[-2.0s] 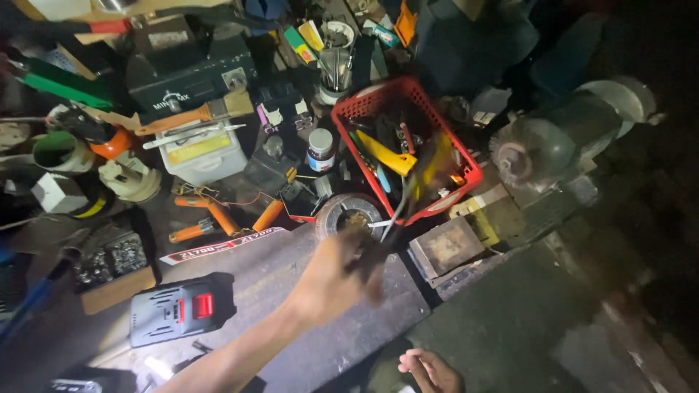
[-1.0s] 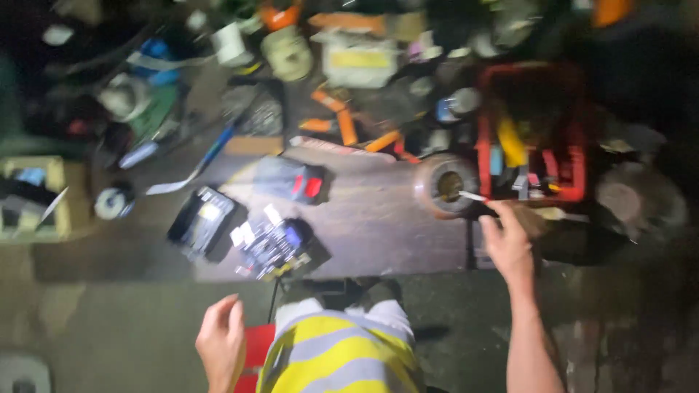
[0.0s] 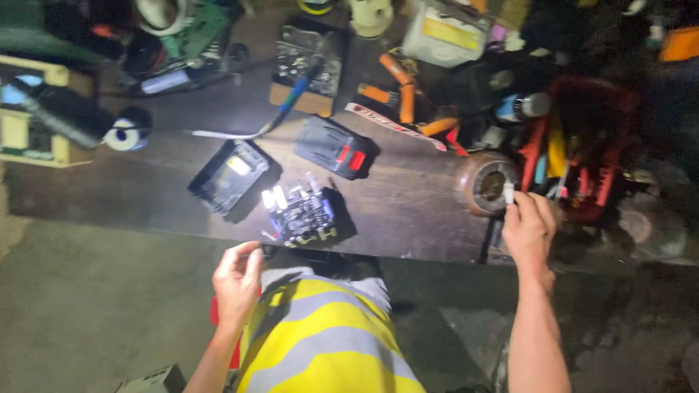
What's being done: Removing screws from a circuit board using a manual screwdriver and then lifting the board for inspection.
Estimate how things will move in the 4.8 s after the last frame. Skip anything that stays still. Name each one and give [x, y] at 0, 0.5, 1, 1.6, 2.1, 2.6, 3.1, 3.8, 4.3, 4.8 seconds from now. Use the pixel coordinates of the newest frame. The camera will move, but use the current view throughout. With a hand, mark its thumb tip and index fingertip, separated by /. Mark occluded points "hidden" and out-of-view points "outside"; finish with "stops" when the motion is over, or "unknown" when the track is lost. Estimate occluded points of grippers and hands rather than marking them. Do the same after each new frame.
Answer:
left hand: [258, 252]/[258, 246] [251, 243]/[250, 234] [287, 243]/[262, 205] [274, 253]/[267, 204] [280, 251]/[269, 208] [287, 251]/[272, 217] [288, 252]/[292, 232] [297, 247]/[294, 229] [295, 253]/[292, 229] [292, 254]/[287, 229]
right hand: [514, 201]/[513, 196] [483, 208]/[486, 200] [330, 213]/[334, 200] [332, 187]/[315, 199] [336, 187]/[321, 199] [350, 232]/[350, 218] [322, 242]/[338, 214] [319, 241]/[333, 218] [317, 238]/[330, 218] [309, 241]/[327, 217]

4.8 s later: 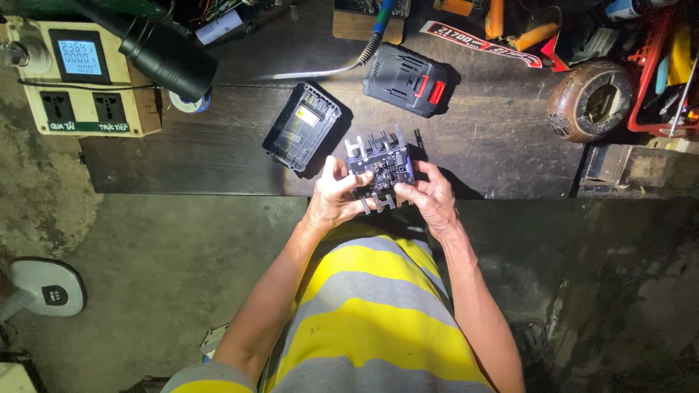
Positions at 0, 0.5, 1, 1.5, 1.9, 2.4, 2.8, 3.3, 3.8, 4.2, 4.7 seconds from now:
battery pack with circuit board: [380, 170] [379, 169] [380, 169] [379, 169] [381, 168] [387, 164] [385, 166] [388, 167] [390, 169] stops
left hand: [376, 202]/[369, 176] [375, 203]/[370, 174] [377, 201]/[371, 174] [377, 200]/[371, 172] [370, 205]/[349, 164] [376, 148]/[358, 117] [395, 157]/[379, 125] [384, 153]/[388, 128] [380, 156]/[395, 138] [384, 171]/[398, 150] [383, 175]/[395, 152]
right hand: [394, 187]/[407, 159] [394, 184]/[407, 160] [397, 181]/[410, 160] [399, 182]/[411, 163] [400, 178]/[417, 158] [396, 179]/[412, 154] [398, 179]/[412, 150] [398, 180]/[413, 151] [396, 177]/[412, 144] [401, 181]/[415, 136] [396, 182]/[411, 133]

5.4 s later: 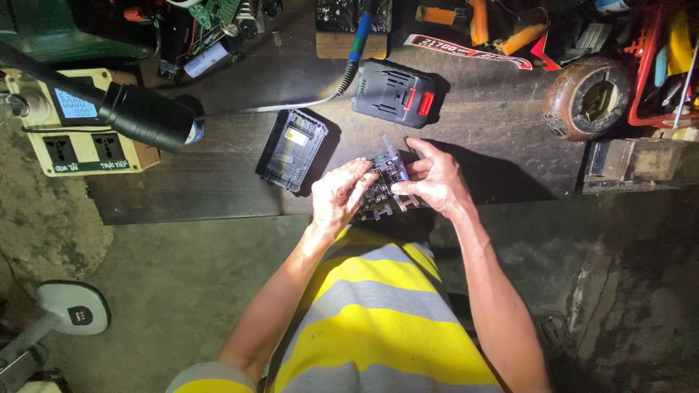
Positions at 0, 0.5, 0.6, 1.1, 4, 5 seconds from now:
battery pack with circuit board: [382, 183] [383, 183] [379, 181] [374, 183] outside outside
open black battery case shell: [292, 151] [292, 151] [292, 151] [302, 147] outside hidden
left hand: [374, 177]/[372, 165] [372, 180]/[367, 166] [362, 196]/[345, 162] [318, 178]/[265, 141] unknown
right hand: [387, 197]/[403, 143] [388, 196]/[404, 141] [384, 199]/[402, 141] [389, 194]/[411, 143] outside outside

